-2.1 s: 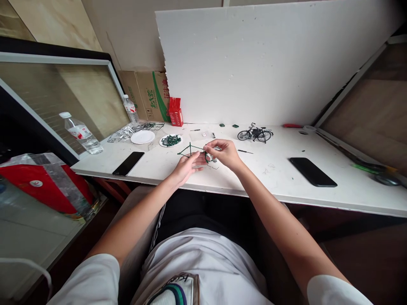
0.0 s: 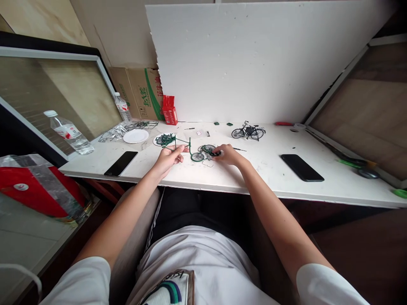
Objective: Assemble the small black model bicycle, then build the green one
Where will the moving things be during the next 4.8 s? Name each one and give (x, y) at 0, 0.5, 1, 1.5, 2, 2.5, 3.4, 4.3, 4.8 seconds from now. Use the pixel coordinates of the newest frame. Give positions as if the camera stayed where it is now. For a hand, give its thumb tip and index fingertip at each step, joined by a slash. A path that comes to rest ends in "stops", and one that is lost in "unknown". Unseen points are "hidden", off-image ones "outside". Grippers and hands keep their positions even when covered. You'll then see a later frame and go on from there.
green model bicycle frame: (177, 144) (177, 145) (179, 145) (186, 149) (185, 150) (186, 152) (183, 147) (175, 152) (175, 152)
tiny silver model handlebar: hidden hidden (216, 151) (201, 146) (200, 148) (199, 149) (195, 150) (190, 152) (188, 154)
left hand: (186, 146)/(187, 148) (186, 148)/(188, 149) (187, 148)/(189, 150) (194, 151)/(195, 154) (193, 152)/(195, 155) (193, 153)/(195, 155) (191, 148)/(192, 151) (186, 146)/(186, 158) (184, 149)/(185, 157)
right hand: (215, 158)/(212, 153) (218, 154)/(214, 155) (213, 152)/(214, 149) (205, 147)/(202, 142) (202, 149)/(200, 145) (202, 150)/(201, 146) (195, 150)/(197, 145) (192, 154)/(193, 149) (187, 158)/(190, 154)

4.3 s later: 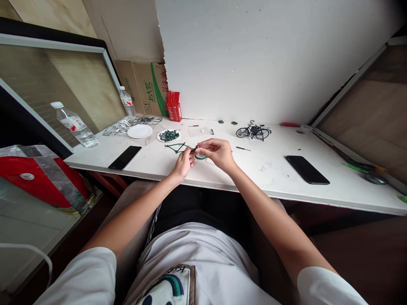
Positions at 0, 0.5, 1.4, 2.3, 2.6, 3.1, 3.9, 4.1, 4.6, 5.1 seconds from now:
green model bicycle frame: (180, 148) (179, 148) (171, 148) (177, 150) (171, 148) (176, 148) (192, 154) (194, 154) (192, 152) (189, 155)
tiny silver model handlebar: (195, 149) (193, 152) (191, 151) (190, 154) (188, 152) (191, 153) (198, 154) (199, 147) (200, 145) (208, 149)
left hand: (191, 143)/(191, 155) (189, 146)/(189, 154) (181, 146)/(185, 153) (184, 149)/(187, 154) (183, 147)/(189, 152) (186, 148)/(196, 142) (198, 149)/(201, 166) (194, 143)/(200, 164) (202, 151)/(200, 147) (186, 144)/(186, 146)
right hand: (197, 152)/(198, 146) (193, 155)/(195, 151) (191, 156)/(190, 151) (189, 158)/(190, 154) (189, 157)/(188, 152) (190, 157)/(190, 153) (194, 155)/(196, 154) (198, 147)/(199, 148) (201, 142)/(201, 145) (207, 147)/(208, 150)

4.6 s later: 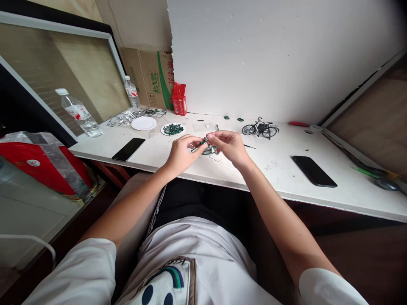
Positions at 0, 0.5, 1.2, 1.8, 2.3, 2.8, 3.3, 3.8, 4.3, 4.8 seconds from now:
green model bicycle frame: (199, 146) (195, 150) (182, 153) (185, 149) stops
tiny silver model handlebar: (207, 140) (213, 144) (211, 148) (199, 146) (196, 144) (201, 148) (199, 148) (197, 148) (202, 152) (204, 155)
thin bent wire part: hidden hidden hidden hidden hidden (216, 164) (221, 158) (219, 156) (215, 150) (212, 150)
left hand: (208, 146)/(205, 141) (191, 138)/(191, 140) (180, 139)/(179, 140) (203, 143)/(202, 146) (199, 139)/(199, 145) (203, 145)/(204, 151) (202, 143)/(203, 152) (201, 142)/(203, 149) (205, 149)/(205, 153) (208, 151)/(208, 158)
right hand: (208, 136)/(207, 139) (212, 143)/(213, 145) (209, 148)/(210, 149) (201, 150)/(201, 150) (223, 162)/(220, 161) (218, 164)/(217, 164) (224, 162)/(222, 162) (222, 160)/(223, 163) (215, 154)/(218, 157) (211, 154)/(215, 155)

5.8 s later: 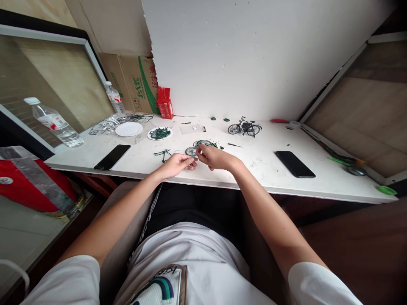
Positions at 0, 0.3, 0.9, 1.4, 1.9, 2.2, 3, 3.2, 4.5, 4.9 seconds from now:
right hand: (196, 157)/(201, 158) (196, 157)/(200, 158) (193, 152)/(195, 157) stops

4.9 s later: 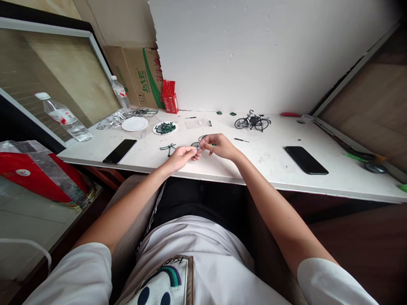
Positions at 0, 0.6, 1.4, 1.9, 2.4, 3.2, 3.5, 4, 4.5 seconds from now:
right hand: (200, 144)/(201, 148) (199, 143)/(201, 148) (199, 144)/(200, 147) (199, 144)/(200, 146) (200, 143)/(204, 135) stops

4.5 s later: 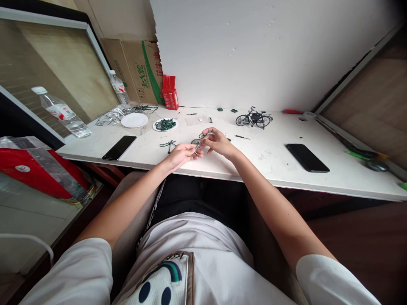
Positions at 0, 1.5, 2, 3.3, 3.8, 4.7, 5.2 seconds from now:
tiny silver model handlebar: (196, 148) (196, 148) (197, 147) (191, 139) (191, 141) (193, 140) (197, 145)
left hand: (198, 150)/(200, 150) (197, 150)/(200, 150) (198, 146)/(202, 148) (191, 138)/(194, 139) (192, 139)/(193, 141) (194, 141)/(196, 141) (199, 147)/(199, 143)
right hand: (200, 141)/(204, 135) (200, 141)/(203, 136) (196, 142)/(199, 143) (195, 143)/(190, 145) (193, 145)/(189, 147) (196, 138)/(198, 136) (196, 137)/(197, 140)

